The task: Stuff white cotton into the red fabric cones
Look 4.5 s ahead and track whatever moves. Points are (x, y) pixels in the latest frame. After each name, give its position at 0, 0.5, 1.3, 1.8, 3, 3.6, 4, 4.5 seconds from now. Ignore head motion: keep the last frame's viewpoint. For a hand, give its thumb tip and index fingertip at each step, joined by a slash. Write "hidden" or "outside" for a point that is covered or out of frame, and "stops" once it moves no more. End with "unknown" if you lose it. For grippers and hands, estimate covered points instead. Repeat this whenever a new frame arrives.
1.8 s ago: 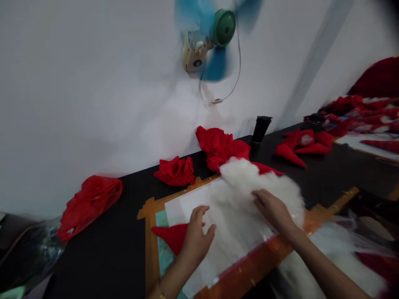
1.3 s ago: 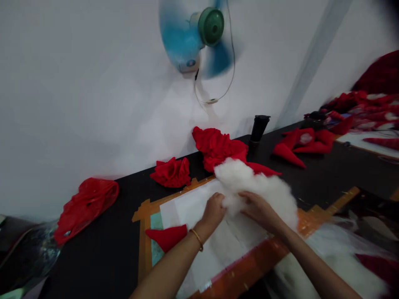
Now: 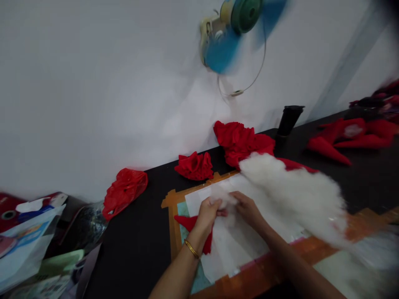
small tuft of white cotton: (224, 203) (222, 202) (228, 204) (222, 204) (217, 205) (214, 203) (219, 202) (219, 206)
left hand: (222, 198)/(221, 200) (213, 199)/(213, 206) (220, 210)/(229, 202) (208, 206)/(211, 197) (208, 203)/(212, 204) (201, 203)/(203, 194) (220, 211)/(219, 206) (213, 209)/(216, 207)
right hand: (237, 206)/(225, 196) (233, 213)/(229, 191) (240, 221)/(225, 214) (274, 203)/(256, 193) (225, 204)/(224, 207) (230, 199)/(226, 189) (224, 201)/(216, 200) (222, 204)/(221, 208)

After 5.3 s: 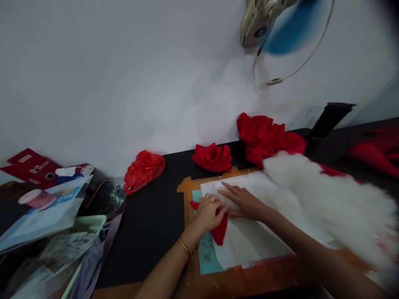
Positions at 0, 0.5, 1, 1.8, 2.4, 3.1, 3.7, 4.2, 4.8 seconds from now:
red fabric cone: (216, 226) (212, 215) (211, 212) (225, 216) (210, 218) (202, 211) (215, 221) (213, 221) (214, 226)
small tuft of white cotton: (228, 204) (240, 210) (237, 229) (244, 234) (233, 228) (219, 221) hidden hidden hidden
left hand: (223, 208)/(224, 210) (223, 236)/(221, 228) (213, 222)/(216, 221) (233, 235)/(240, 234) (214, 206)/(200, 198) (201, 200)/(203, 199) (219, 213)/(215, 205) (202, 210)/(208, 204) (213, 215)/(217, 213)
right hand: (227, 210)/(219, 191) (247, 204)/(241, 203) (248, 232)/(241, 232) (235, 225)/(227, 225) (214, 226)/(210, 215) (218, 229)/(216, 209) (221, 236)/(207, 224) (225, 237)/(210, 229) (219, 240)/(208, 234)

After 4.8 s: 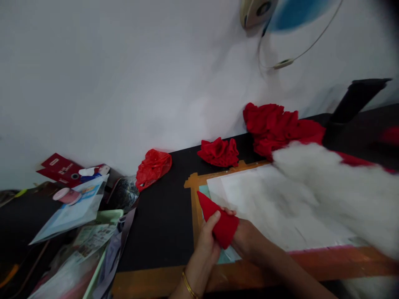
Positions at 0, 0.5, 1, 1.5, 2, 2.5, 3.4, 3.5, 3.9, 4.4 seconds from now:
red fabric cone: (219, 220) (212, 212) (213, 210) (210, 211) (207, 208) (206, 204) (209, 203) (212, 202) (210, 204) (228, 212)
small tuft of white cotton: hidden hidden (230, 221) (222, 215) (215, 210) (221, 211) (219, 206) (222, 206) (235, 206) hidden
left hand: (218, 209)/(222, 208) (206, 203)/(214, 202) (209, 204)/(211, 200) (208, 202)/(213, 200) (202, 198)/(211, 196) (208, 201)/(209, 196) (207, 198)/(211, 194) (213, 200)/(219, 198) (228, 213)/(230, 214) (220, 227)/(219, 215)
right hand: (225, 234)/(214, 227) (226, 227)/(215, 219) (232, 230)/(223, 229) (226, 228)/(215, 224) (236, 222)/(224, 214) (230, 220)/(227, 206) (241, 210)/(235, 205) (225, 220)/(217, 217) (240, 217)/(233, 202) (242, 223)/(240, 222)

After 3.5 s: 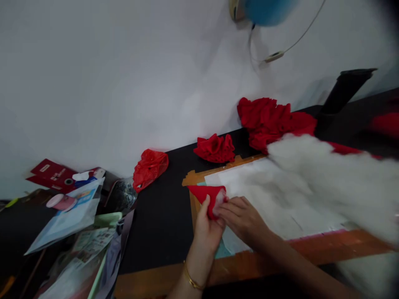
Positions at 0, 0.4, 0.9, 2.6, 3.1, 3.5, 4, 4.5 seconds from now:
red fabric cone: (209, 199) (207, 201) (226, 207) outside outside outside outside hidden
red fabric cone: hidden hidden hidden hidden (229, 145) (228, 154) (222, 200) (225, 211)
small tuft of white cotton: (219, 201) (232, 200) hidden hidden hidden hidden hidden hidden
small tuft of white cotton: hidden hidden hidden hidden hidden hidden (246, 190) (243, 206)
left hand: (211, 196)/(216, 193) (225, 207)/(228, 209) (219, 222)/(217, 210) (223, 228)/(228, 221) (223, 229)/(230, 225) (213, 207)/(205, 191) (211, 205)/(216, 203) (218, 206)/(222, 199)
right hand: (223, 215)/(215, 212) (238, 211)/(230, 196) (240, 216)/(238, 216) unknown

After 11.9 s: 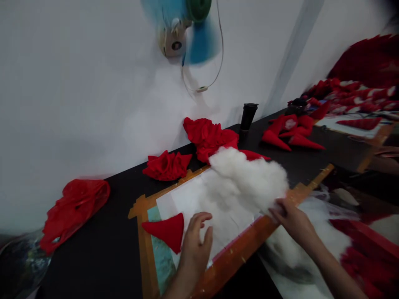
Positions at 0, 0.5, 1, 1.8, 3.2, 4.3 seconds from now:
small tuft of white cotton: hidden (238, 199) (230, 201) (203, 206) (204, 218) (200, 227)
left hand: (210, 228)/(210, 216) (227, 198)/(232, 191) (220, 199)/(223, 198) (188, 209)/(193, 206) (201, 233)/(196, 209) (188, 230)/(191, 232)
right hand: (270, 208)/(273, 203) (246, 207)/(245, 199) (243, 202)/(234, 193) (216, 210)/(212, 191) (220, 216)/(215, 211) (220, 221)/(203, 215)

